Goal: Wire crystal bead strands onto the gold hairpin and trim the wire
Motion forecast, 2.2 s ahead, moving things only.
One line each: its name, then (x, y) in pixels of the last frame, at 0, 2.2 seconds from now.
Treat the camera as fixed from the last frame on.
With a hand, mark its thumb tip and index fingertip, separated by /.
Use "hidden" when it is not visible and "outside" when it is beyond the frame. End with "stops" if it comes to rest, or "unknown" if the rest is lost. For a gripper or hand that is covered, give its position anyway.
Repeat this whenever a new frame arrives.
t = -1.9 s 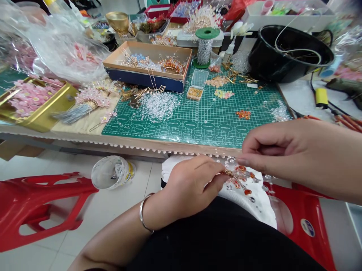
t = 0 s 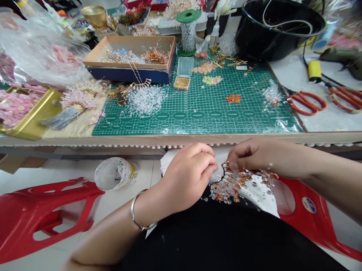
gold hairpin with crystal bead strands: (231, 183) (214, 136)
left hand: (215, 165)/(217, 172) (202, 139)/(206, 143)
right hand: (230, 168)/(235, 174) (230, 161)/(224, 163)

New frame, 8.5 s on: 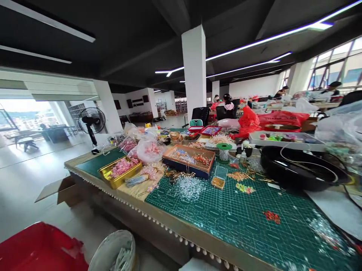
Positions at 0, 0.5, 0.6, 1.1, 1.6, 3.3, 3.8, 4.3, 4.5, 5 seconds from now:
gold hairpin with crystal bead strands: hidden hidden hidden (270, 270) outside (281, 171) (297, 152) (300, 148) (298, 149) (291, 145)
red scissors with wrapped handles: outside outside outside outside outside outside outside (354, 190) (352, 183) (341, 168)

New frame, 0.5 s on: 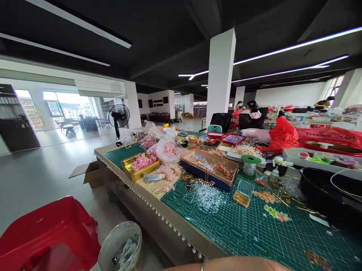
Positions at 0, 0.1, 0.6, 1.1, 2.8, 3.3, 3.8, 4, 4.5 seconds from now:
gold hairpin with crystal bead strands: hidden hidden outside outside (342, 203) outside outside outside (352, 171)

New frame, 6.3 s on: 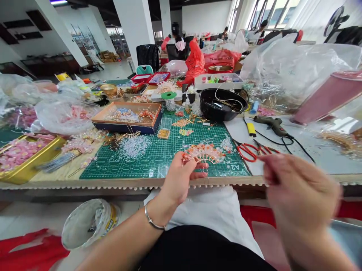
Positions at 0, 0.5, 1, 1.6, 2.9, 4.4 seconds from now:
gold hairpin with crystal bead strands: (204, 155) (202, 164) (197, 166) (194, 169) (197, 170) (197, 173)
left hand: (199, 158)/(193, 159) (201, 166)/(198, 165) (195, 169)/(194, 170) (193, 174)/(187, 170) (195, 176)/(187, 174) (195, 176)/(191, 178)
right hand: (272, 158)/(262, 159) (220, 164)/(215, 161) (201, 190)/(196, 185) (199, 185)/(199, 181) (202, 179)/(207, 188) (202, 179)/(209, 188)

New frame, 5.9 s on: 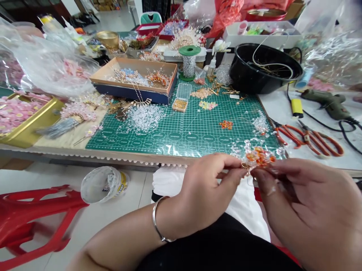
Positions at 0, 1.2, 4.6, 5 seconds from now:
gold hairpin with crystal bead strands: (256, 160) (310, 224) (311, 29) (304, 36)
red scissors with wrapped handles: (320, 141) hidden (352, 65) (318, 72)
left hand: (248, 171)/(246, 169) (281, 216)/(286, 216) (304, 30)/(291, 41) (295, 37)/(284, 47)
right hand: (258, 171)/(264, 177) (344, 185)/(316, 194) (321, 70)/(321, 73) (299, 71)/(304, 72)

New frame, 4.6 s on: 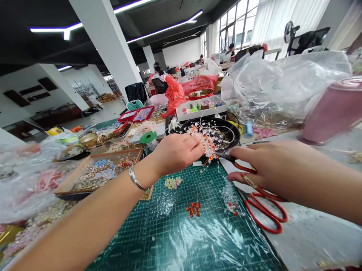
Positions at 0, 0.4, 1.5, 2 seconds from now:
gold hairpin with crystal bead strands: (205, 143) (209, 138) (209, 133) (173, 137)
red scissors with wrapped handles: (246, 172) (237, 161) hidden hidden
left hand: (199, 148)/(199, 149) (202, 142)/(201, 144) (200, 132)/(200, 135) (166, 143)/(164, 146)
right hand: (227, 176)/(237, 165) (223, 160)/(231, 153) unknown

